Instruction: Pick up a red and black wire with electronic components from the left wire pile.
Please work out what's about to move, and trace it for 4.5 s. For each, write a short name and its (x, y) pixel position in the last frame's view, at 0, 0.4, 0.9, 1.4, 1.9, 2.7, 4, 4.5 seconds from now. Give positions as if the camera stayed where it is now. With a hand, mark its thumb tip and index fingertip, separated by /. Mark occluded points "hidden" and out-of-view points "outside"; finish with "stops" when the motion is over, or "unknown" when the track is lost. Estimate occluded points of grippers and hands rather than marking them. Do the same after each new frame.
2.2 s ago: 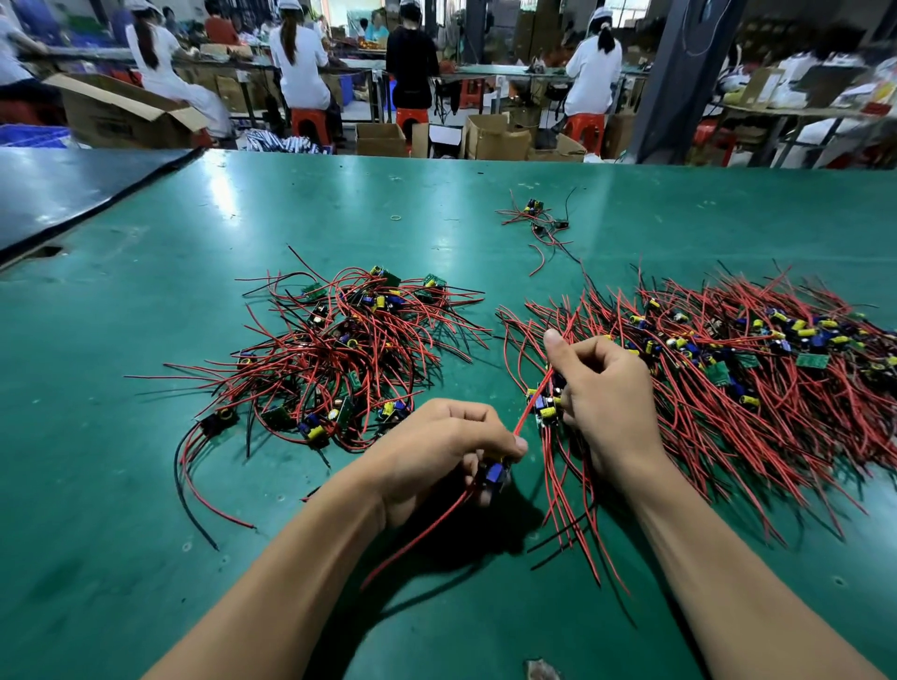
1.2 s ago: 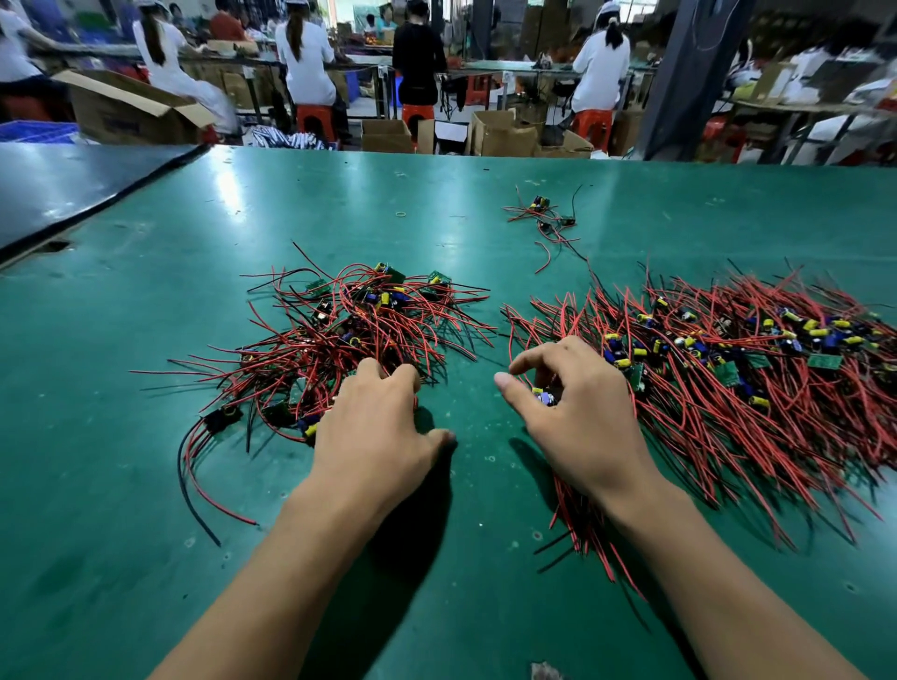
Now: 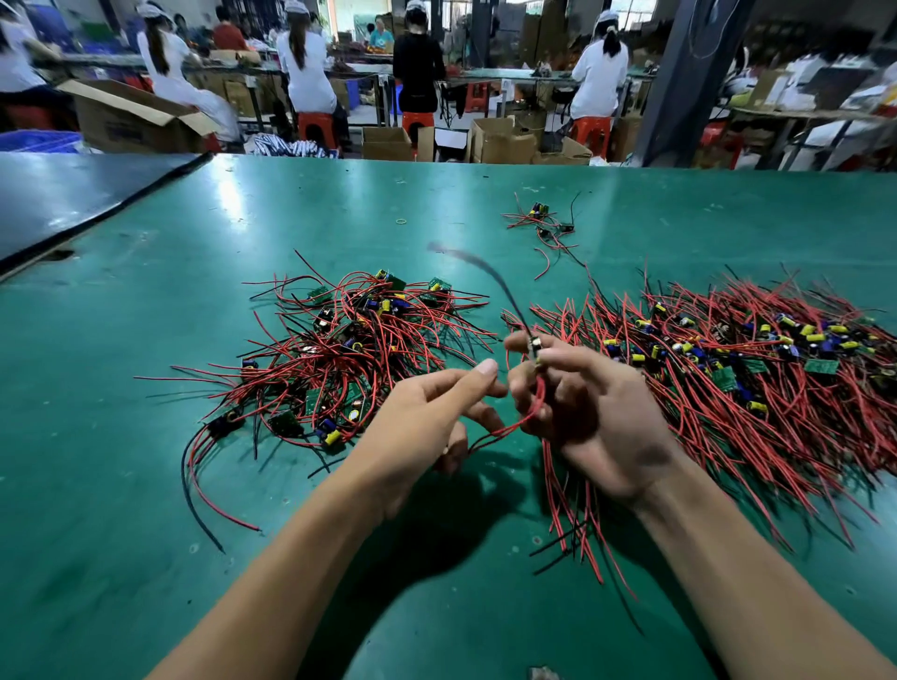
red and black wire with circuit board: (535, 352) (529, 385) (495, 433) (508, 448) (473, 368) (504, 366) (505, 461) (504, 470)
left hand: (491, 360)/(505, 397) (513, 395)/(519, 391) (511, 414)/(519, 431) (529, 433)/(547, 440) (485, 355)/(499, 361) (511, 403)/(500, 368) (525, 438)/(523, 449) (529, 436)/(532, 447)
right hand: (527, 361)/(503, 351) (517, 351)/(504, 361) (495, 381)/(510, 391) (550, 329)/(561, 363) (567, 324)/(553, 359) (544, 334)/(536, 365) (549, 335)/(524, 368) (576, 319)/(559, 349)

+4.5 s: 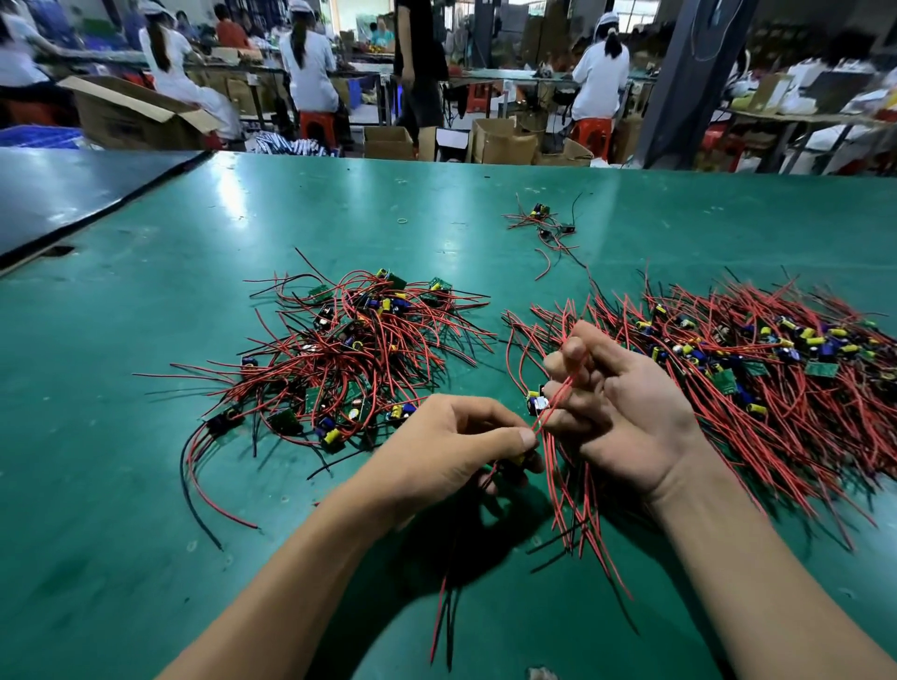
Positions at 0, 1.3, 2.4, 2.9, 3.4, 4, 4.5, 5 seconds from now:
red and black wire with circuit board: (401, 412) (438, 409) (585, 345) (514, 404) (511, 446) (495, 468) (476, 455) (480, 462)
left hand: (530, 436)/(533, 447) (441, 407)/(432, 377) (465, 378)/(460, 407) (505, 395)/(506, 398) (517, 404)/(523, 420) (527, 433)/(526, 459) (501, 421)/(510, 440) (513, 429)/(514, 448)
right hand: (578, 320)/(560, 349) (478, 418)/(481, 383) (579, 332)/(568, 328) (506, 352)/(497, 371) (496, 362)/(492, 394) (551, 337)/(537, 372) (548, 329)/(511, 361) (551, 330)/(520, 382)

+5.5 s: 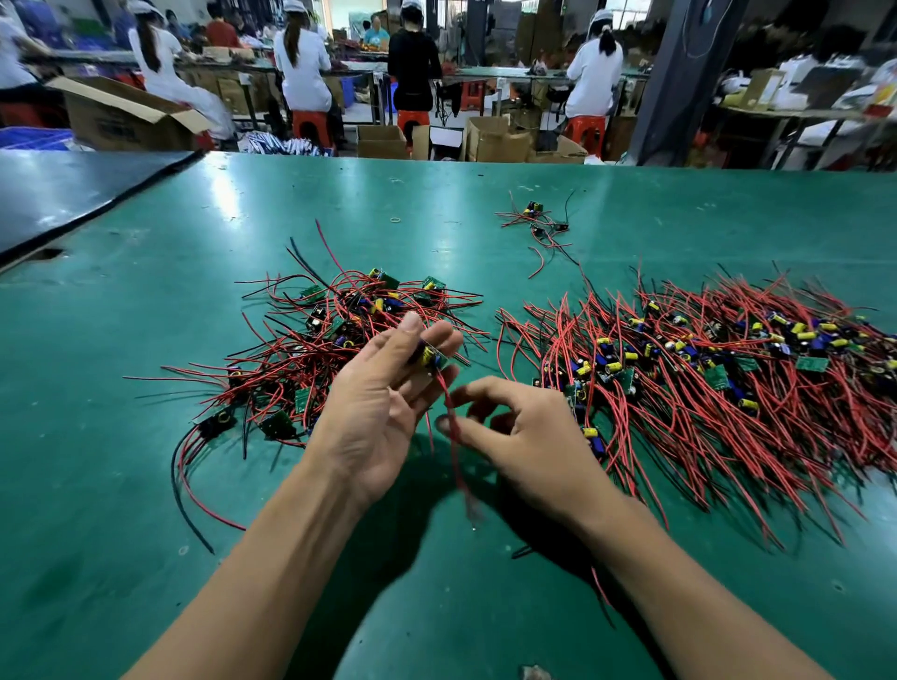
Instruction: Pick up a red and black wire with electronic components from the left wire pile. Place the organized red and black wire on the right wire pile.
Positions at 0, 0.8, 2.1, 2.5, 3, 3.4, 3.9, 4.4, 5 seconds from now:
red and black wire with circuit board: (430, 359) (489, 412) (510, 511) (467, 406) (496, 442) (562, 446) (559, 447) stops
red and black wire with circuit board: hidden hidden hidden hidden hidden hidden hidden (464, 426) (538, 382)
left hand: (420, 321)/(431, 324) (494, 378)/(496, 401) (538, 484)/(538, 477) (469, 380)/(477, 387) (521, 403)/(522, 423) (432, 390)/(412, 376) (378, 433)/(357, 439) (460, 387)/(455, 413) (418, 354)/(411, 361)
right hand: (438, 425)/(445, 408) (492, 377)/(517, 404) (606, 306)/(593, 354) (530, 335)/(484, 372) (524, 337)/(509, 384) (557, 327)/(559, 379) (479, 393)/(485, 380) (454, 410)/(442, 368) (621, 282)/(601, 298)

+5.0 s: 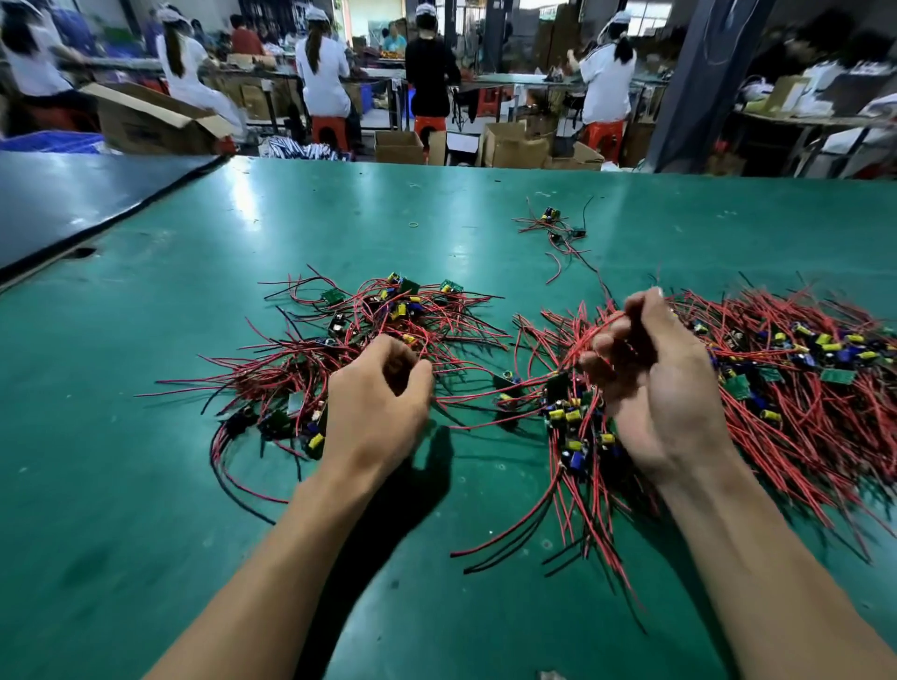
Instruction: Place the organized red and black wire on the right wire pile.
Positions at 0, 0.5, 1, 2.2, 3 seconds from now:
red and black wire with circuit board: (558, 387) (589, 403) (571, 481) (504, 446) (479, 359)
red and black wire with circuit board: (507, 394) (503, 383) (499, 373) stops
left hand: (439, 356)/(432, 364) (518, 392)/(551, 392) (526, 418)/(515, 415) (534, 413)/(534, 427) (464, 339)/(458, 338)
right hand: (643, 289)/(623, 305) (589, 300)/(568, 314) (518, 354)/(494, 399) (537, 350)/(516, 372) (512, 349)/(486, 354)

